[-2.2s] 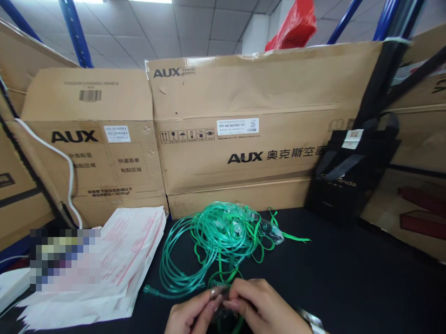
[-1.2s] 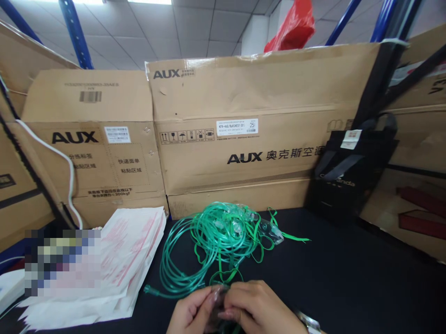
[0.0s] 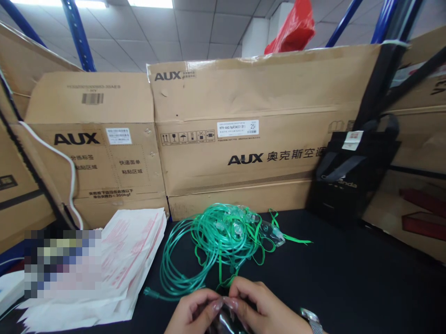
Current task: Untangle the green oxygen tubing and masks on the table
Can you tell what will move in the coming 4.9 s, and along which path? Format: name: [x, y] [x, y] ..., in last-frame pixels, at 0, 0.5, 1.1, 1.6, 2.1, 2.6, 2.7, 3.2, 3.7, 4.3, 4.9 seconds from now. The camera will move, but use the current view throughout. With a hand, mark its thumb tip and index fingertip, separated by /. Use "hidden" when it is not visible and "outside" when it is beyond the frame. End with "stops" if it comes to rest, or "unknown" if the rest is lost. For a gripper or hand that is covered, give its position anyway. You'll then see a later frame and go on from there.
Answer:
clear oxygen mask with green strap: [225, 321] [222, 325] [223, 326] [218, 325] [217, 320] [219, 323] [218, 323] [216, 321] [216, 321] [218, 324] [219, 318]
silver metal nose clip strip: [224, 301] [224, 305] [225, 310] [222, 305] [222, 297] [223, 303] [223, 302] [224, 297] [222, 297] [222, 303] [223, 291]
left hand: [221, 301]/[225, 309] [222, 302]/[227, 319] [223, 306]/[222, 323] [219, 298]/[221, 318] [214, 289]/[218, 310] [218, 295]/[222, 316] [218, 295]/[221, 316] [216, 291]/[219, 312] [214, 289]/[220, 309] [220, 299]/[219, 318] [210, 284]/[220, 303]
right hand: [225, 298]/[236, 314] [230, 303]/[234, 317] [230, 309]/[241, 328] [230, 306]/[238, 325] [228, 281]/[233, 312] [226, 300]/[237, 320] [228, 301]/[239, 323] [228, 283]/[232, 307] [224, 287]/[231, 307] [222, 299]/[234, 324] [228, 282]/[235, 305]

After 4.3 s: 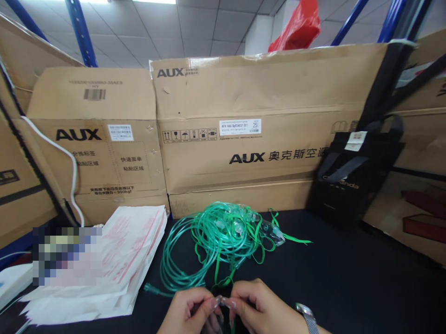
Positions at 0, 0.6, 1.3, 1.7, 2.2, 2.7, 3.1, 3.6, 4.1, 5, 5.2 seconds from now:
clear oxygen mask with green strap: [218, 321] [219, 315] [217, 318] [218, 320] [218, 317] [217, 318] [217, 318] [217, 318] [214, 318] [214, 314] [216, 312]
silver metal nose clip strip: [222, 301] [223, 288] [222, 294] [223, 299] [223, 294] [223, 295] [221, 295] [222, 296] [220, 295] [226, 275] [228, 272]
left hand: [220, 296]/[219, 315] [210, 282]/[220, 300] [214, 289]/[218, 305] [215, 292]/[218, 310] [214, 286]/[217, 304] [217, 289]/[214, 301] [217, 289]/[211, 303] [216, 289]/[210, 305] [214, 282]/[211, 302] [216, 283]/[217, 296] [221, 293]/[209, 294]
right hand: [223, 296]/[234, 321] [228, 279]/[235, 302] [226, 285]/[233, 308] [222, 292]/[233, 318] [225, 293]/[236, 316] [227, 279]/[233, 307] [223, 290]/[232, 296] [227, 287]/[233, 296] [225, 288]/[231, 294] [230, 266]/[237, 280] [232, 265]/[239, 278]

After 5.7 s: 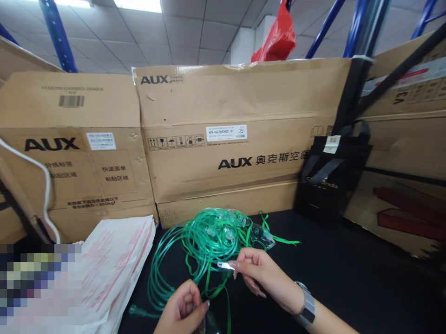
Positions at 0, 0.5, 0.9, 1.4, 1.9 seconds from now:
clear oxygen mask with green strap: [207, 325] [208, 326] [209, 325] [207, 330] [221, 302]
silver metal nose clip strip: [226, 265] [264, 228] [281, 248] hidden hidden
left hand: [209, 299]/[196, 306] [208, 300]/[195, 307] [208, 299]/[196, 306] [208, 300]/[196, 307] [216, 303]/[205, 289]
right hand: [231, 260]/[239, 272] [268, 224]/[277, 236] [280, 242]/[292, 248] [271, 246]/[287, 256] [248, 241]/[259, 255]

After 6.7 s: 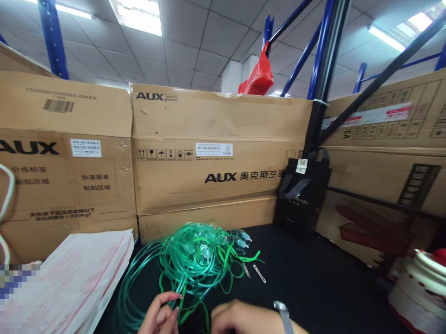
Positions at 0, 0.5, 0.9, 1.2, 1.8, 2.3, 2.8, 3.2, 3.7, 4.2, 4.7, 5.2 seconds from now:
clear oxygen mask with green strap: hidden hidden hidden [211, 241] [206, 235] [191, 300] [189, 307] [192, 313] [187, 308] [186, 320] [186, 326] [184, 330]
silver metal nose clip strip: hidden hidden hidden hidden hidden hidden hidden [195, 294] [195, 293] [198, 304] [195, 309] [193, 307]

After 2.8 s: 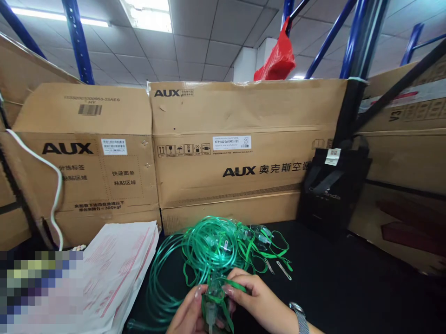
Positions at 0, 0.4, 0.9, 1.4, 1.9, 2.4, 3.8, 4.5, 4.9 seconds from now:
clear oxygen mask with green strap: [215, 297] [217, 303] [212, 298] [212, 309] [212, 315] [211, 318] [221, 321] stops
silver metal nose clip strip: hidden [219, 285] [219, 284] [223, 295] [221, 299] [218, 297] [227, 284] [243, 303] [246, 288]
left hand: [200, 287]/[216, 293] [220, 322]/[223, 300] [217, 304]/[219, 292] [221, 311]/[218, 314] [222, 320]/[221, 313] [220, 328]/[216, 320] [222, 333]/[222, 309] [223, 329]/[221, 320] [224, 330]/[222, 322]
right hand: [225, 287]/[230, 310] [222, 297]/[221, 303] [239, 291]/[222, 273] [227, 306]/[215, 294] [230, 303]/[217, 303] [231, 312]/[218, 305] [227, 275]/[227, 283] [255, 307]/[250, 302] [250, 293]/[247, 284]

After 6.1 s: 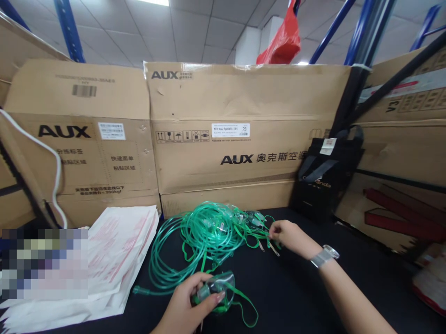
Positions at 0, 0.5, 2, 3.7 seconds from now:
clear oxygen mask with green strap: [217, 290] [217, 290] [218, 293] [211, 274]
silver metal nose clip strip: [249, 262] [258, 258] [270, 248] hidden
left hand: [221, 293]/[218, 288] [221, 295]/[219, 290] [220, 297]/[218, 291] [205, 268]/[210, 281]
right hand: [273, 235]/[272, 238] [265, 237]/[263, 234] [275, 244]/[270, 245] [251, 242]/[248, 229]

